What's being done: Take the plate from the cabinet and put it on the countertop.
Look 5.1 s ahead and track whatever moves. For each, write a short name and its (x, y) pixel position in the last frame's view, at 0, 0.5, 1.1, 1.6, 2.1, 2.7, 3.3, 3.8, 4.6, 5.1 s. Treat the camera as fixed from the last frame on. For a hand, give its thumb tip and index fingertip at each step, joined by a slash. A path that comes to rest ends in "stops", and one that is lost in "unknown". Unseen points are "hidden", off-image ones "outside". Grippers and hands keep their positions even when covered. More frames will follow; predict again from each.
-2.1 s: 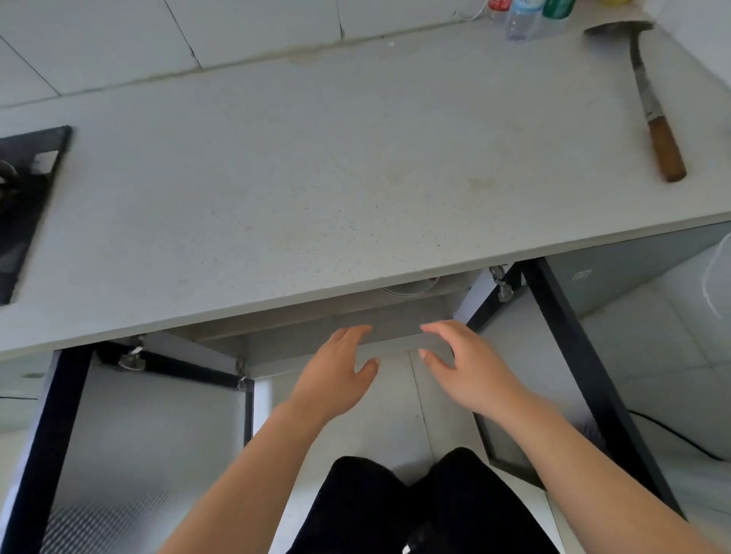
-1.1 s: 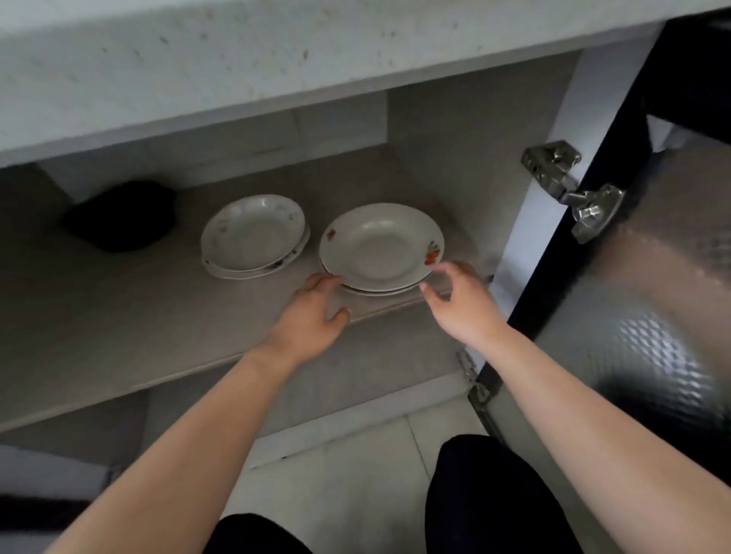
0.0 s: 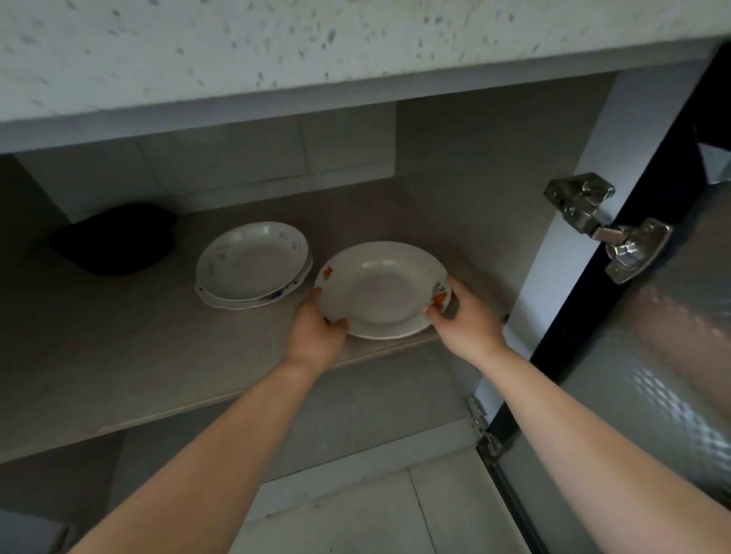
stack of white plates with orange flowers: (383, 289) (378, 297) (380, 309) (379, 308) (378, 314) (341, 369) (269, 420) hidden hidden hidden
left hand: (341, 323)/(336, 291) (344, 321)/(325, 285) (335, 331)/(320, 294) (334, 328)/(332, 287) (333, 333)/(327, 292) (301, 388)/(294, 352) (223, 452)/(203, 391) unknown
right hand: (423, 302)/(440, 274) (419, 295)/(427, 277) (424, 305)/(427, 285) (427, 308)/(425, 283) (429, 315)/(425, 286) (408, 359)/(404, 317) (368, 396)/(359, 344) outside/(160, 332) unknown

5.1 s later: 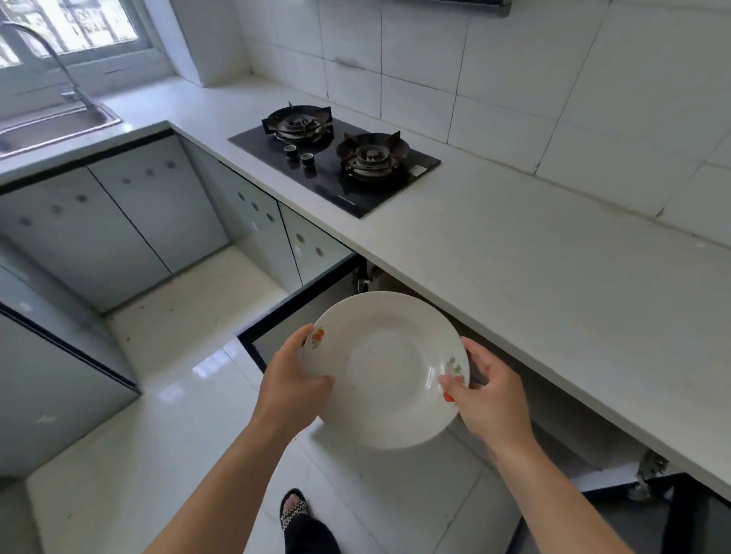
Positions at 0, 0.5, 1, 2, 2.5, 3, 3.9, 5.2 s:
stack of white plates with orange flowers: (385, 369) (226, 348) (10, 377) (11, 227) outside (6, 147) outside outside
left hand: (325, 377)/(324, 325) (159, 370)/(152, 319) outside outside outside outside outside outside
right hand: (442, 377)/(456, 337) (271, 342)/(287, 301) (64, 351)/(64, 313) (44, 210)/(47, 188) (22, 160)/(8, 136) (30, 136)/(25, 119) outside outside

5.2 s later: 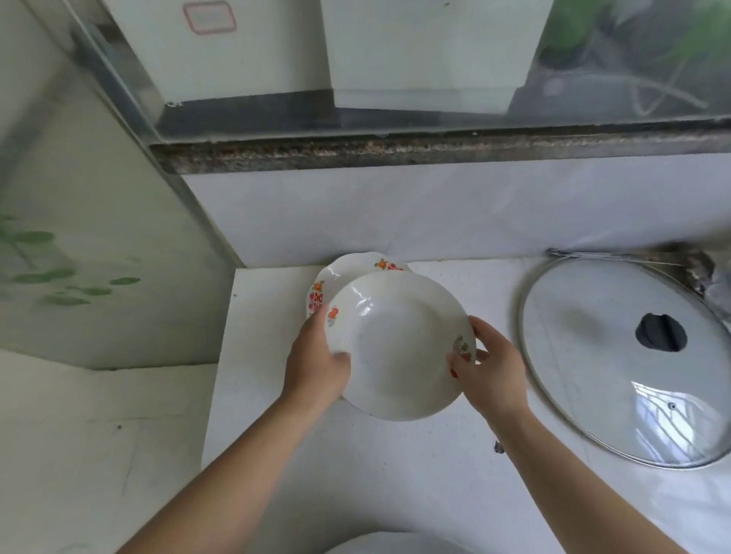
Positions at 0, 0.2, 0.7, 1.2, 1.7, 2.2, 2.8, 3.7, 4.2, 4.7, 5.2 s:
stack of white plates with orange flowers: (400, 344) (400, 332) (387, 309) (380, 303) (374, 303) (373, 304) (373, 304) (373, 304) (373, 304) hidden hidden
left hand: (343, 352)/(333, 297) (347, 345)/(337, 293) (339, 322)/(326, 275) (334, 315)/(316, 275) (332, 314)/(312, 275) (358, 337)/(356, 305) (371, 361)/(374, 337) (357, 369)/(360, 339) (96, 542)/(94, 487) outside outside
right hand: (458, 359)/(452, 325) (453, 339)/(452, 304) (434, 312)/(439, 281) (429, 308)/(431, 276) (418, 305)/(428, 273) (399, 334)/(404, 305) (405, 372)/(399, 356) (397, 362)/(390, 336) (141, 518)/(148, 463) outside outside

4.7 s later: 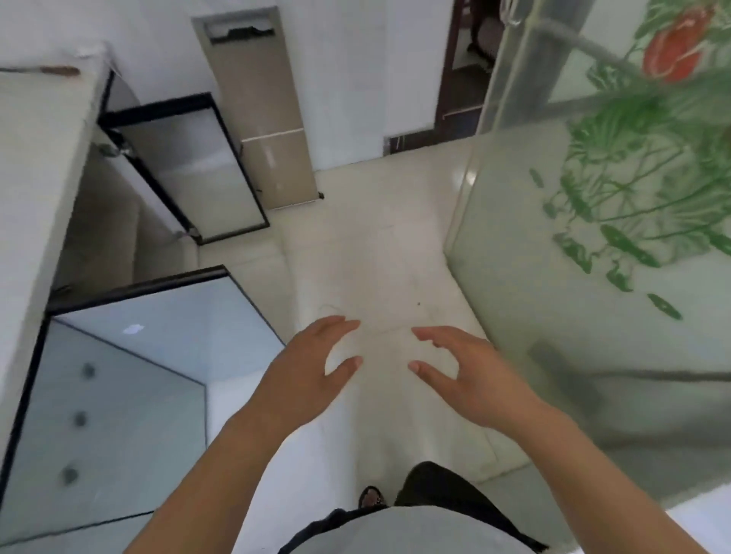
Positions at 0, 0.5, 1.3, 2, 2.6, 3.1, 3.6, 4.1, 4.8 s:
left hand: (361, 355)/(363, 317) (319, 236)/(317, 216) (245, 125)/(240, 119) (128, 112)/(118, 111) (111, 132)/(99, 138) (122, 212)/(110, 216) (113, 253)/(100, 256) (91, 274)/(69, 275) (87, 270)/(82, 273)
right hand: (409, 360)/(410, 324) (345, 221)/(340, 204) (259, 111)/(252, 107) (145, 90)/(134, 91) (116, 109)/(103, 115) (137, 193)/(126, 195) (125, 229)/(113, 228) (104, 245)/(88, 242) (88, 255)/(84, 258)

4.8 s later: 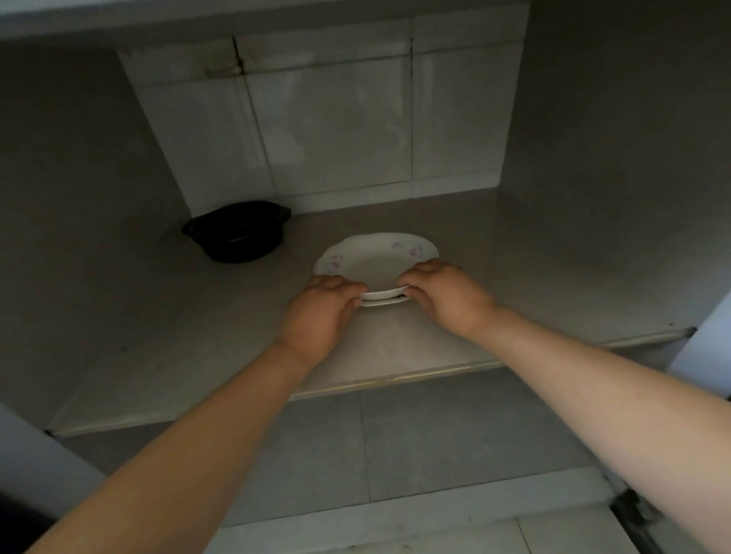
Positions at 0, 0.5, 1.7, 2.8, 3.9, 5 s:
stack of white plates with pink flowers: (376, 267) (376, 269) (383, 314) (388, 328) (477, 422) hidden
left hand: (355, 302)/(360, 296) (341, 277)/(337, 263) (335, 328)/(322, 297) (325, 338)/(336, 312) (347, 437)/(371, 363) unknown
right hand: (408, 290)/(403, 286) (410, 262)/(417, 248) (435, 310)/(433, 286) (443, 318)/(438, 296) (621, 432)/(565, 362) unknown

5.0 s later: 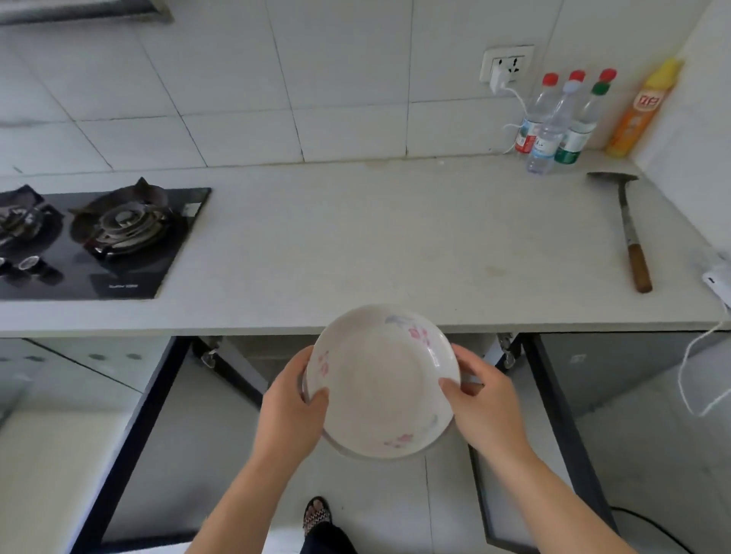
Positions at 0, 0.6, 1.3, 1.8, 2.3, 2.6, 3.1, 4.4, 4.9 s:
stack of white plates with pink flowers: (383, 382) (297, 481) outside outside outside outside outside hidden hidden
left hand: (321, 394)/(333, 346) (224, 536)/(209, 482) outside unknown
right hand: (447, 388)/(439, 346) (362, 443)/(345, 401) outside outside outside outside outside unknown

